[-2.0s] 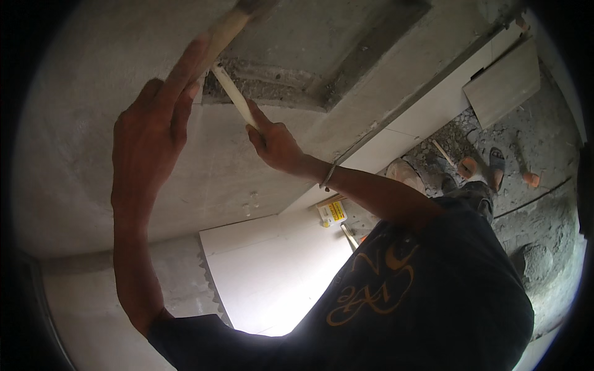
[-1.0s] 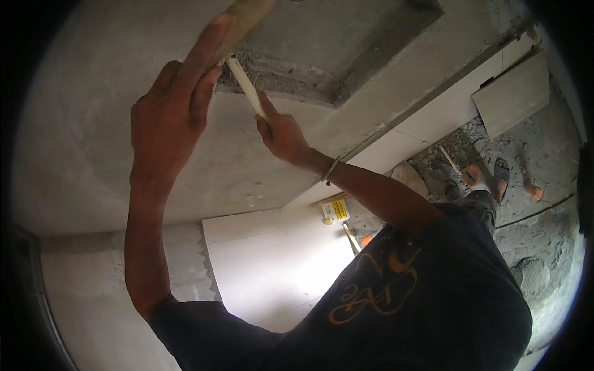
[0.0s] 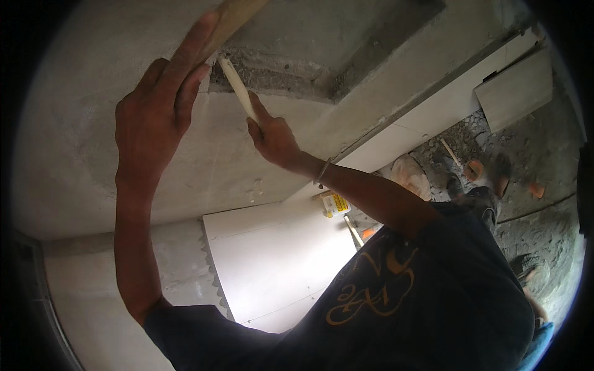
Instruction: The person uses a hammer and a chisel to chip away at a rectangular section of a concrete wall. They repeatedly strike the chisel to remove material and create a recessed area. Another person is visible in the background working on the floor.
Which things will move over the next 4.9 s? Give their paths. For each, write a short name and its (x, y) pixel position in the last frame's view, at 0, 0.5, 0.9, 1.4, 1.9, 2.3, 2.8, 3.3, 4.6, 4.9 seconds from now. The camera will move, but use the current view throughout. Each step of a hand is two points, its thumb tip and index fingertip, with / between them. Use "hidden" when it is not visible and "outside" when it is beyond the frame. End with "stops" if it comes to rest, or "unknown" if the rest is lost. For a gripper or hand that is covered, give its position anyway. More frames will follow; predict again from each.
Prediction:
claw hammer with wooden handle: (226, 25) (212, 35) (232, 17) (208, 61) (216, 60) (233, 70) (235, 32) (255, 2) (234, 60) (215, 54)
white pipe-handled nail chisel: (241, 93) (239, 94) (239, 93) (238, 98) (238, 98) (245, 106) (236, 101) (241, 93) (238, 106) (236, 103)
left hand: (204, 79)/(212, 29) (191, 75)/(200, 36) (206, 68)/(217, 18) (192, 85)/(200, 48) (198, 88)/(208, 49) (211, 90)/(231, 56) (207, 60)/(221, 17) (219, 38)/outside (201, 86)/(214, 49) (203, 79)/(215, 43)

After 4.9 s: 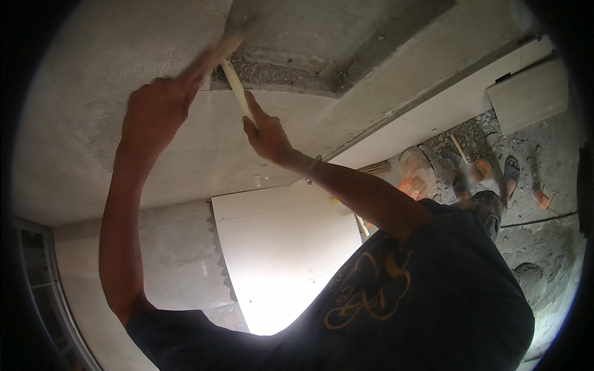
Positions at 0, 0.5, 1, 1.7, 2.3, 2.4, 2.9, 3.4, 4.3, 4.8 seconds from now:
claw hammer with wooden handle: (213, 58) (233, 71) (226, 52) (215, 27) (346, 176) (352, 178) (372, 190) (354, 167) (337, 94) (338, 63)
white pipe-handled nail chisel: (240, 96) (241, 101) (238, 100) (252, 76) (307, 84) (301, 95) (287, 87) (275, 76) (312, 9) (313, 14)
left hand: (203, 82)/(213, 46) (202, 93)/(217, 64) (193, 85)/(209, 46) (205, 62)/(194, 27) (354, 200)/(345, 193) (359, 203)/(348, 195) (381, 201)/(372, 187) (381, 168)/(386, 171) (345, 103)/(359, 92) (347, 67)/(346, 65)
right hand: (246, 120)/(252, 89) (246, 121)/(250, 90) (247, 123)/(252, 92) (263, 95)/(259, 65) (339, 105)/(324, 79) (331, 109)/(315, 85) (315, 93)/(297, 79) (297, 76)/(285, 67) (338, 7)/outside (337, 9)/(316, 3)

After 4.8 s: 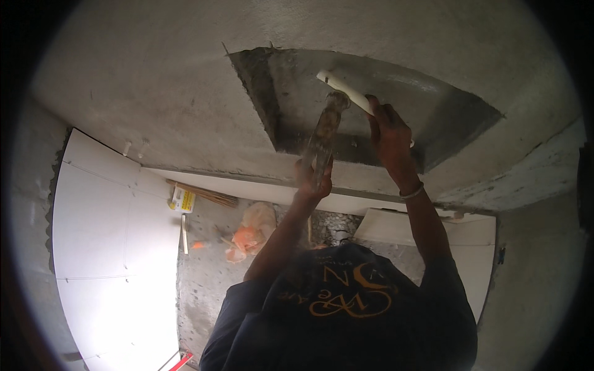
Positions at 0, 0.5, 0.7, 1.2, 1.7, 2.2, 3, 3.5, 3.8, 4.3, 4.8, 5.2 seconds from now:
claw hammer with wooden handle: (323, 139) (318, 114) (318, 113) (305, 175) (278, 253) (272, 256) (325, 142) (321, 138) (304, 154) (292, 168) (279, 149) (281, 105)
white pipe-handled nail chisel: (356, 97) (358, 96) (359, 95) (358, 99) (344, 239) (328, 222) (325, 76) (324, 73) (309, 80) (291, 75) (276, 65) (267, 46)
left hand: (330, 153)/(323, 144) (320, 145)/(317, 136) (319, 142)/(318, 133) (312, 191)/(324, 196) (301, 258)/(304, 265) (292, 272)/(299, 274) (357, 152)/(359, 154) (352, 142)/(357, 149) (329, 160)/(333, 164) (309, 183)/(315, 177) (302, 164)/(276, 150) (302, 138)/(279, 129)
right hand: (371, 114)/(370, 97) (372, 112)/(370, 95) (371, 115)/(369, 97) (373, 120)/(372, 101) (351, 262)/(351, 261) (333, 250)/(334, 239) (352, 86)/(337, 68) (341, 101)/(342, 84) (308, 112)/(310, 92) (295, 101)/(293, 91) (284, 106)/(282, 96) (291, 106)/(287, 98)

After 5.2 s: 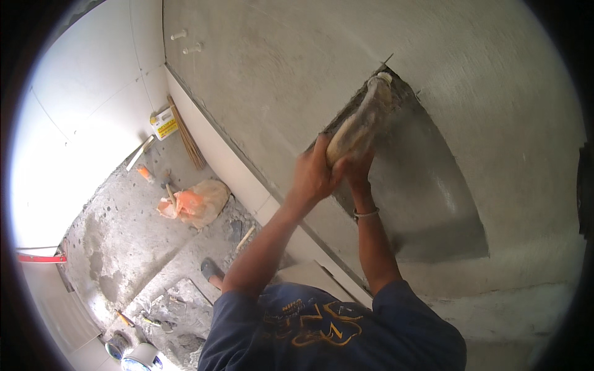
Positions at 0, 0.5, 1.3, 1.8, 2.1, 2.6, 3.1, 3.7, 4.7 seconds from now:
claw hammer with wooden handle: (355, 130) (367, 143) (329, 176) (351, 131) (333, 150) (346, 136) (288, 207) (322, 156) (306, 101)
white pipe-handled nail chisel: (381, 82) (378, 99) (372, 107) (375, 83) (369, 94) (370, 87) (359, 108) (363, 98) (351, 99)
left hand: (345, 167)/(335, 144) (361, 176)/(347, 161) (337, 174)/(330, 154) (336, 164)/(329, 149) (341, 166)/(330, 155) (330, 165)/(322, 154) (325, 166)/(323, 154) (321, 164)/(313, 154) (306, 129)/(303, 134)
right hand: (355, 137)/(352, 128) (356, 144)/(361, 135) (355, 131)/(349, 136) (351, 130)/(348, 126) (349, 129)/(345, 127) (341, 129)/(343, 126) (349, 122)/(343, 125) (344, 127)/(342, 129) (336, 117)/(335, 124)

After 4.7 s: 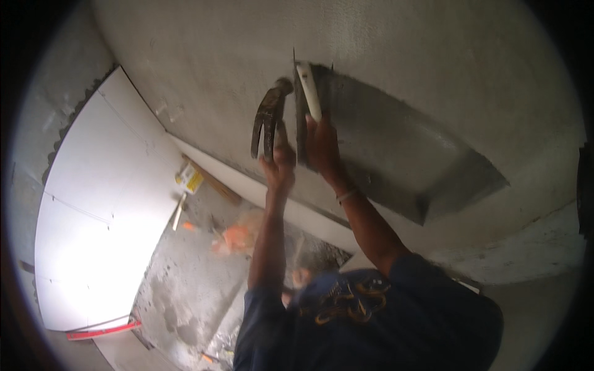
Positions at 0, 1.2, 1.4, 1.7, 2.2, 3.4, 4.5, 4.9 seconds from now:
claw hammer with wooden handle: (274, 122) (266, 143) (268, 207) (235, 230) (290, 249) (263, 320) (283, 315) (285, 315)
white pipe-handled nail chisel: (312, 100) (310, 100) (323, 104) (320, 109) (321, 106) (341, 89) (328, 109) (311, 187)
left hand: (284, 147)/(286, 150) (279, 160)/(283, 160) (282, 146)/(281, 156) (287, 159)/(281, 156) (295, 262)/(289, 256) (268, 320)/(269, 321) (288, 318)/(286, 323) (290, 315)/(287, 322)
right hand: (306, 123)/(311, 128) (313, 124)/(326, 108) (313, 134)/(327, 117) (322, 134)/(334, 117) (320, 128)/(320, 127) (328, 81)/(335, 70) (315, 65)/(320, 60) (287, 170)/(296, 169)

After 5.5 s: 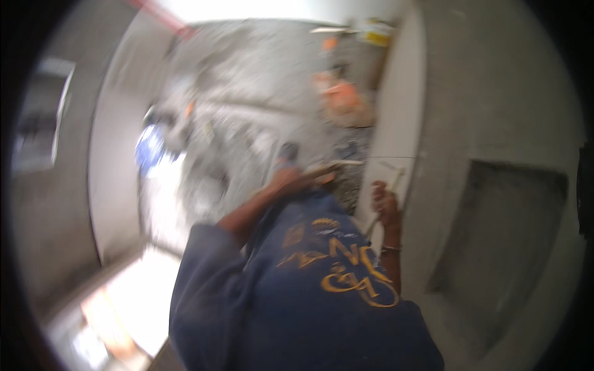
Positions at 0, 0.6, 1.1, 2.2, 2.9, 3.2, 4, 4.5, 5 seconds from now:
claw hammer with wooden handle: (311, 174) (333, 122) (322, 57) hidden (154, 58) (138, 78) (146, 82) (150, 99) (154, 156)
white pipe-handled nail chisel: (384, 202) (341, 138) (337, 53) hidden (154, 66) (134, 84) (140, 84) (149, 104) (153, 162)
white bucket with blue lid: (156, 151) (156, 151) (156, 151) (156, 151) (156, 151) (156, 151) (158, 147) (176, 144) (282, 161)
left hand: (311, 181)/(300, 173) (327, 142)/(326, 141) (258, 85)/(260, 90) (176, 123)/(182, 125) (170, 120)/(175, 120) (165, 121)/(171, 121) (166, 136)/(181, 137) (190, 127)/(202, 118) (274, 148)/(276, 142)
right hand: (383, 185)/(374, 182) (346, 115)/(339, 110) (337, 27)/(339, 31) (218, 26)/(225, 24) (156, 64)/(158, 60) (138, 85)/(139, 83) (144, 81)/(144, 84) (150, 98)/(149, 100) (154, 153)/(152, 152)

